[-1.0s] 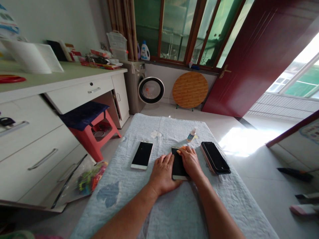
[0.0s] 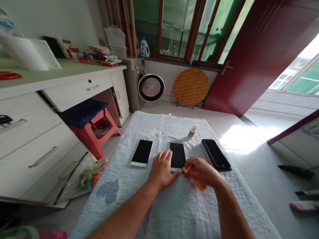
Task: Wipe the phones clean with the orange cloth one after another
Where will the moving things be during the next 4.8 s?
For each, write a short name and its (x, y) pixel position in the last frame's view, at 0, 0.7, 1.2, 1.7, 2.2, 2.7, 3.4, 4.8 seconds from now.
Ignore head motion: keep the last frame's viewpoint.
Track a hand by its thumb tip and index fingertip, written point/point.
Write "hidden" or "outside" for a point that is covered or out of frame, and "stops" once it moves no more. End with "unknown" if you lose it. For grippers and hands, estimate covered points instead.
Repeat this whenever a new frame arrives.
orange cloth: (196, 181) (182, 151) (179, 153) (177, 161) (172, 149) (175, 165) (176, 147) (177, 152)
left hand: (181, 173)/(173, 152) (182, 173)/(173, 153) (180, 174)/(172, 153) (179, 173)/(173, 153) (176, 170)/(170, 146) (177, 170)/(172, 150) (179, 172)/(172, 149) (174, 166)/(172, 152)
right hand: (191, 172)/(186, 172) (185, 154)/(181, 149) (181, 155)/(176, 157) (180, 164)/(175, 168) (173, 155)/(167, 158) (179, 171)/(175, 175) (178, 153)/(172, 150) (178, 154)/(174, 156)

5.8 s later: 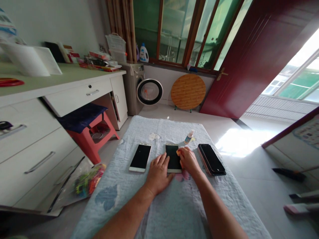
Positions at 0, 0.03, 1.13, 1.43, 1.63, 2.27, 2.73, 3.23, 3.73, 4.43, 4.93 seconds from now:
orange cloth: (178, 153) (179, 153) (178, 146) (177, 143) (175, 142) (169, 143) (168, 142) (164, 147) (163, 150) (165, 160) (166, 163)
pale gold smartphone: (173, 159) (174, 159) (174, 159) (174, 158) (174, 159) (173, 158) (173, 159) (174, 162) (174, 163) (172, 153) (172, 152)
left hand: (173, 173)/(170, 157) (174, 173)/(170, 157) (174, 171)/(170, 158) (175, 172)/(170, 158) (176, 172)/(170, 158) (174, 172)/(170, 158) (173, 173)/(170, 158) (173, 173)/(170, 158) (175, 173)/(170, 160) (173, 171)/(162, 148) (170, 169)/(160, 147)
right hand: (180, 154)/(176, 153) (182, 155)/(177, 153) (180, 147)/(177, 145) (178, 145)/(175, 143) (175, 144)/(172, 143) (171, 143)/(167, 143) (170, 143)/(166, 143) (166, 148)/(161, 148) (164, 149)/(161, 151) (165, 158)/(162, 159) (163, 161)/(161, 163)

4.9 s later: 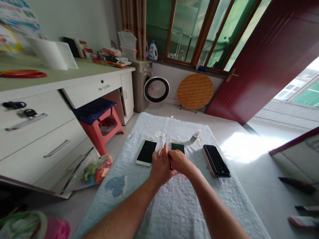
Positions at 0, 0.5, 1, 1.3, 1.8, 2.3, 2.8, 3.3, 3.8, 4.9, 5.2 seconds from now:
orange cloth: (171, 160) (172, 163) (175, 165) (173, 171) (180, 172) (177, 170) (179, 172) (177, 171) (177, 171) (189, 163) (186, 158)
left hand: (175, 166)/(166, 144) (174, 166)/(169, 145) (170, 162)/(175, 154) (173, 162)/(177, 158) (173, 162)/(177, 158) (173, 162)/(177, 158) (173, 162)/(177, 158) (173, 163)/(177, 158) (173, 163)/(177, 158) (181, 172)/(177, 158) (180, 170)/(177, 158)
right hand: (169, 157)/(166, 159) (174, 164)/(169, 166) (178, 167)/(172, 166) (177, 173)/(173, 174) (183, 171)/(181, 174) (180, 171)/(177, 173) (182, 171)/(180, 173) (179, 170)/(178, 173) (179, 170)/(177, 174) (188, 164)/(188, 164) (186, 158)/(185, 160)

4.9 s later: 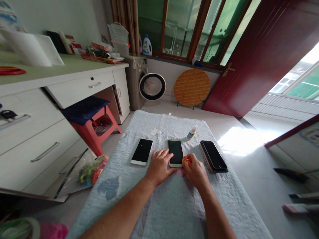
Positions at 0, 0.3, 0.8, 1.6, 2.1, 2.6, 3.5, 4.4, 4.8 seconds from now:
orange cloth: (186, 160) (183, 155) (180, 140) (185, 159) (188, 162) (188, 165) (183, 165) stops
pale gold smartphone: (175, 153) (175, 154) (176, 153) (176, 152) (176, 152) (176, 152) (171, 147) (174, 150) (174, 153)
left hand: (178, 170)/(174, 155) (177, 168)/(174, 155) (176, 166)/(175, 155) (174, 165)/(174, 154) (175, 164)/(173, 153) (175, 165)/(173, 154) (170, 157)/(172, 150) (168, 160)/(170, 156) (168, 163)/(171, 156)
right hand: (185, 161)/(185, 161) (183, 155)/(182, 158) (181, 139)/(180, 139) (184, 157)/(184, 163) (187, 160)/(186, 163) (187, 158)/(187, 161) (182, 158)/(182, 157) (183, 154)/(184, 158) (183, 154)/(184, 158)

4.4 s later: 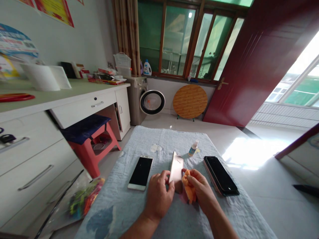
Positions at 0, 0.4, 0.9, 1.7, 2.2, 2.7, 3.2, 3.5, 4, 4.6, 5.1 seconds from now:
orange cloth: (189, 186) (189, 186) (189, 187) (181, 181) (180, 176) (176, 173) (176, 161) (168, 161) (173, 156) (178, 162) (170, 158)
pale gold smartphone: (176, 170) (176, 173) (175, 175) (176, 174) (175, 174) (174, 174) (175, 175) (174, 181) (174, 180) (175, 175) (175, 181)
left hand: (170, 182)/(171, 177) (170, 185)/(172, 177) (175, 187)/(172, 182) (180, 192)/(173, 172) (181, 194)/(174, 173) (179, 194)/(174, 173) (182, 195)/(173, 173) (183, 194)/(175, 172) (183, 195)/(175, 173) (182, 194)/(174, 175) (180, 195)/(175, 172)
right hand: (186, 175)/(187, 179) (185, 175)/(187, 179) (185, 175)/(185, 179) (180, 181)/(178, 184) (180, 176)/(178, 179) (178, 175)/(173, 175) (177, 163)/(173, 162) (169, 165)/(163, 164) (172, 162)/(168, 161) (179, 161)/(175, 161) (172, 164)/(166, 162)

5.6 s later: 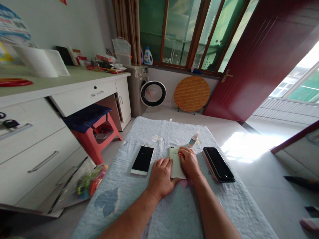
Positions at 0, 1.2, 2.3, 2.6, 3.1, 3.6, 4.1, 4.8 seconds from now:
orange cloth: (180, 153) (170, 146) (183, 151) (178, 149) (171, 146) (176, 149) (178, 151) (176, 147)
right hand: (181, 154)/(176, 152) (171, 153)/(166, 148) (183, 152)/(180, 148) (180, 150)/(177, 149) (172, 152)/(168, 149) (178, 149)/(174, 146) (179, 150)/(177, 148) (177, 150)/(175, 148)

